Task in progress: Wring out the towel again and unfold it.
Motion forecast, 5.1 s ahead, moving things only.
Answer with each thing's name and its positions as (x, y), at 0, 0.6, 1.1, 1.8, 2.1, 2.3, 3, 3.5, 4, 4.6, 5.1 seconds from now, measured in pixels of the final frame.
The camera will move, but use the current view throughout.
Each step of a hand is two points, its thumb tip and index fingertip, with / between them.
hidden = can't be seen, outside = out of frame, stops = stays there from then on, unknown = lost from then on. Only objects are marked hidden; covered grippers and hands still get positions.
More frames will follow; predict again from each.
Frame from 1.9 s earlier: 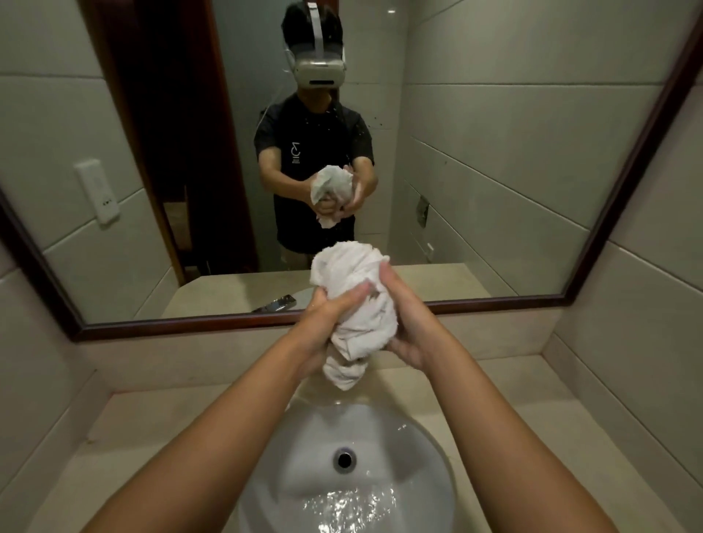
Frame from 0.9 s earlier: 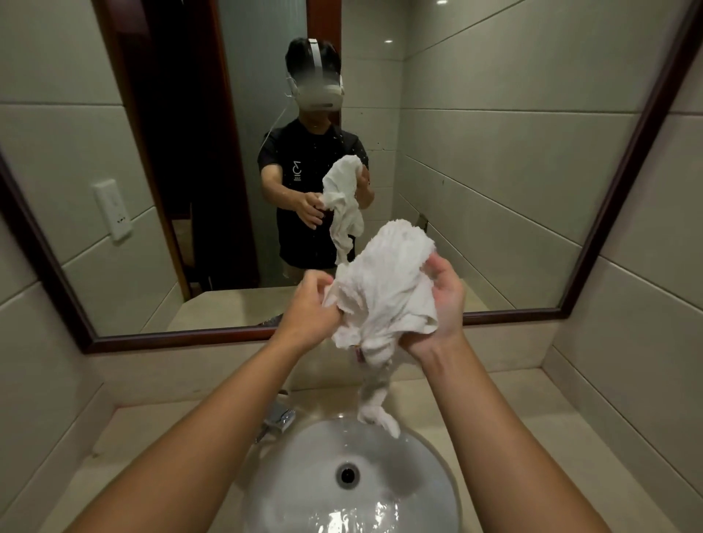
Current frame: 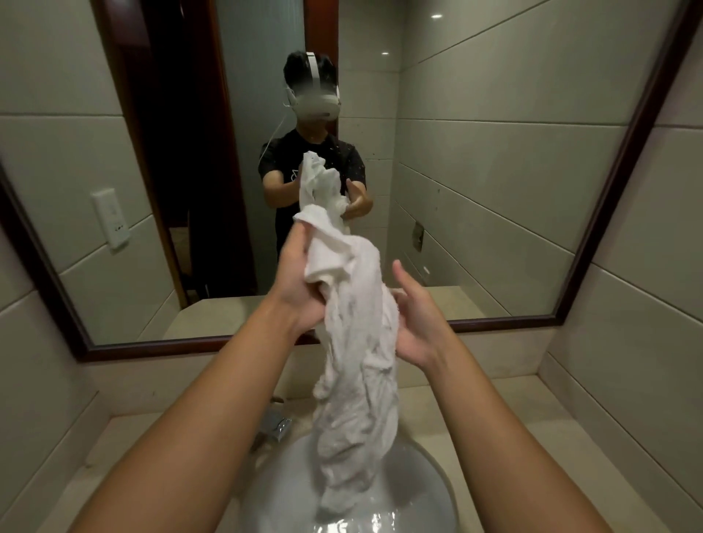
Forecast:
white towel with red flower emblem: (356, 346) (349, 326) (350, 336) (346, 315) (341, 320) (349, 317) (346, 311) (357, 289) (354, 299) (318, 350) (279, 348)
left hand: (320, 214)/(357, 230) (343, 256)/(357, 289) (281, 259)/(290, 257) (236, 202)/(228, 199) (236, 217)/(248, 192) (258, 238)/(265, 170) (189, 182)/(194, 178) (196, 175)/(191, 147) (204, 166)/(205, 171) (226, 150)/(235, 145) (232, 154)/(234, 131)
right hand: (381, 264)/(344, 283) (358, 299)/(382, 234) (410, 279)/(404, 265) (477, 235)/(479, 234) (473, 222)/(486, 234) (463, 227)/(471, 235) (494, 227)/(490, 221) (511, 226)/(536, 178) (527, 216)/(531, 202) (426, 359)/(422, 367) (367, 435)/(335, 407)

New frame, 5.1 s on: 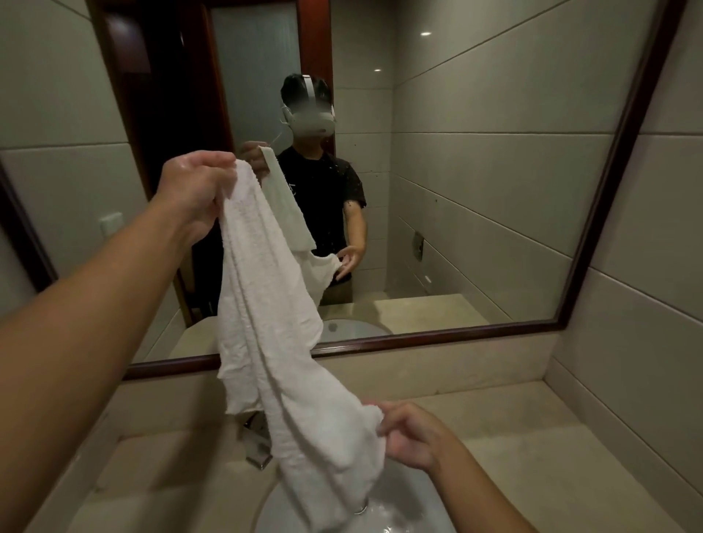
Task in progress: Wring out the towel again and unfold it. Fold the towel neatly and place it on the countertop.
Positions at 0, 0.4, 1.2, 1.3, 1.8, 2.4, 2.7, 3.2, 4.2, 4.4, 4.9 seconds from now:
white towel with red flower emblem: (288, 363) (293, 365) (366, 301) (369, 304) (369, 330) (351, 355) (327, 331) (297, 324) (243, 355) (182, 386) outside
left hand: (238, 179)/(239, 158) (235, 189)/(244, 172) (179, 187)/(191, 152) (194, 202)/(207, 156) (269, 211)/(265, 209) (362, 247)/(357, 235) (319, 215)/(329, 212) (270, 196)/(278, 201) (145, 280)/(149, 251) (81, 328)/(84, 316) outside
right hand: (377, 446)/(344, 419) (354, 384)/(338, 392) (518, 187)/(527, 196) (524, 193)/(537, 208) (485, 218)/(485, 229) (331, 175)/(337, 214) (363, 214)/(357, 223) (334, 314)/(339, 286) (297, 279)/(289, 255) (248, 317)/(242, 304) outside

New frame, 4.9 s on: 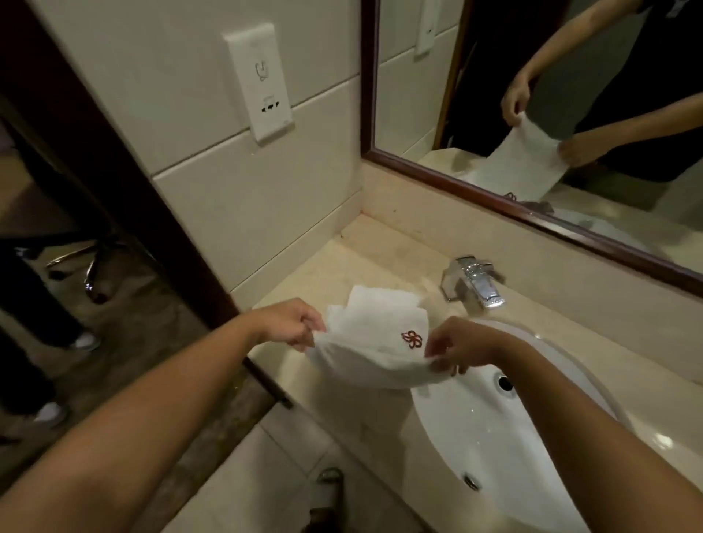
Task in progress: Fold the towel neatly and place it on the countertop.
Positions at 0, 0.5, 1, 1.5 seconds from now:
white towel with red flower emblem: (373, 341) (372, 325) (376, 331) (373, 294)
left hand: (305, 343)/(321, 341) (325, 290)/(329, 279) (352, 316)/(324, 310) (348, 271)/(347, 264)
right hand: (437, 365)/(429, 361) (421, 295)/(419, 289) (407, 308)/(424, 316) (402, 292)/(411, 298)

